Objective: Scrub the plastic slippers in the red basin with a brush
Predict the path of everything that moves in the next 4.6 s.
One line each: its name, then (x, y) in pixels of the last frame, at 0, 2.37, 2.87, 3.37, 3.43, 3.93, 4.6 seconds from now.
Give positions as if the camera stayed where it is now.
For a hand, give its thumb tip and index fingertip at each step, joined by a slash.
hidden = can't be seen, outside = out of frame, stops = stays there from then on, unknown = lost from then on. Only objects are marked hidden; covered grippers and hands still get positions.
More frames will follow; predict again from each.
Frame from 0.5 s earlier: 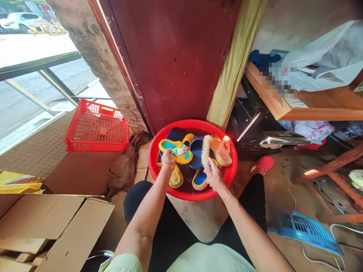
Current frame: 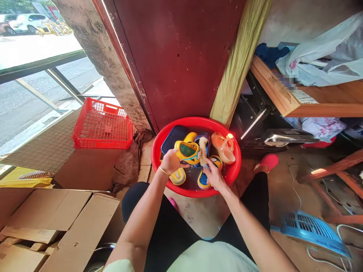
scrub brush with blue handle: (203, 153) (205, 156) (203, 154) (201, 153) (199, 151) (228, 137) (235, 135)
yellow slipper with teal insole: (188, 152) (186, 153) (185, 148) (184, 142) (186, 146) (203, 149) (223, 144)
left hand: (178, 149)/(185, 149) (195, 160)/(189, 152) unknown
right hand: (204, 169)/(204, 159) (213, 170)/(207, 163) unknown

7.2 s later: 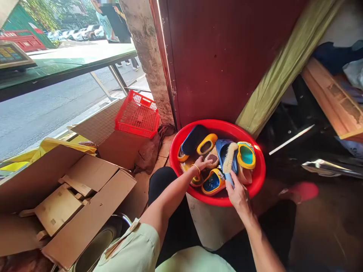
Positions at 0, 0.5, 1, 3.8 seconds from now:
scrub brush with blue handle: (229, 161) (216, 156) (203, 167) (225, 174)
beige plastic slipper: (212, 159) (205, 161) (197, 163) (210, 157)
right hand: (228, 181)/(229, 171) (223, 173)/(220, 166) (208, 189)/(203, 178) (230, 199)/(229, 185)

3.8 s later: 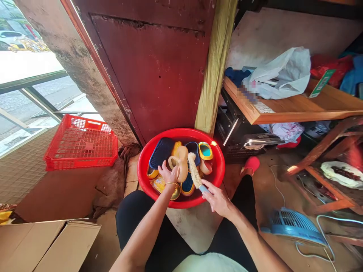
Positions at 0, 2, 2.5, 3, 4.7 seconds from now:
scrub brush with blue handle: (195, 173) (185, 180) (186, 181) (187, 183) (217, 147)
beige plastic slipper: (180, 162) hidden (178, 163) (177, 159) (205, 153)
right hand: (204, 193)/(200, 181) (193, 190)/(187, 190) unknown

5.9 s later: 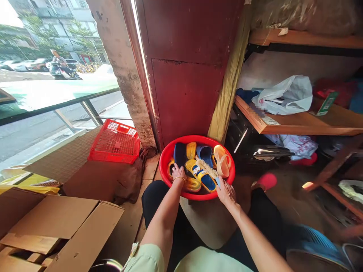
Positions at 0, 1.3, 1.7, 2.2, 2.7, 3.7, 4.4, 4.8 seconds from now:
scrub brush with blue handle: (208, 170) (206, 161) (210, 154) (202, 153) (194, 166) (201, 150) (203, 149) (204, 146)
dark blue slide slipper: (180, 155) (183, 149) (189, 162) (197, 156) (190, 159) (188, 160) (186, 158) (184, 159)
left hand: (183, 176)/(183, 171) (185, 159)/(177, 154) (189, 167)/(191, 167) (198, 174)/(198, 167) (190, 167)/(189, 160) (182, 166)/(186, 158) (181, 165)/(183, 157) (179, 162)/(181, 158)
right hand: (219, 187)/(218, 177) (212, 167)/(207, 164) (215, 164)/(215, 161) (201, 161)/(200, 161) (205, 174)/(200, 172) (210, 161)/(206, 156) stops

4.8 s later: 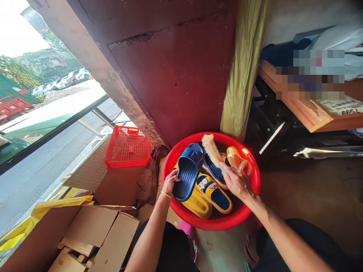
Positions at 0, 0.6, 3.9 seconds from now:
scrub brush with blue handle: (213, 153) (228, 146) (195, 164)
dark blue slide slipper: (188, 172) (198, 169) (222, 165)
left hand: (180, 180)/(183, 171) (194, 177)/(196, 167) unknown
right hand: (224, 174)/(218, 164) (237, 166)/(232, 156) (209, 184)/(200, 173)

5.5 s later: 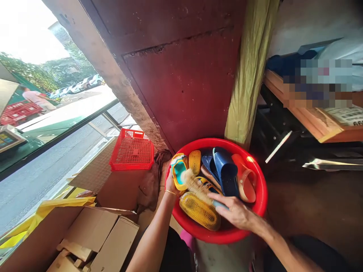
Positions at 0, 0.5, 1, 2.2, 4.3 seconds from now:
scrub brush with blue handle: (197, 187) (221, 159) (251, 141) (236, 140) (199, 180)
yellow slipper with teal insole: (180, 171) (199, 184) hidden (237, 164) (237, 164)
yellow slipper with navy insole: (214, 197) (214, 197) (214, 197) (214, 197) (197, 194)
left hand: (176, 168)/(185, 166) (195, 174)/(200, 173) unknown
right hand: (220, 208)/(209, 194) (229, 183)/(223, 171) (254, 166)/(253, 152) (242, 167)/(242, 155) (212, 200)/(204, 189)

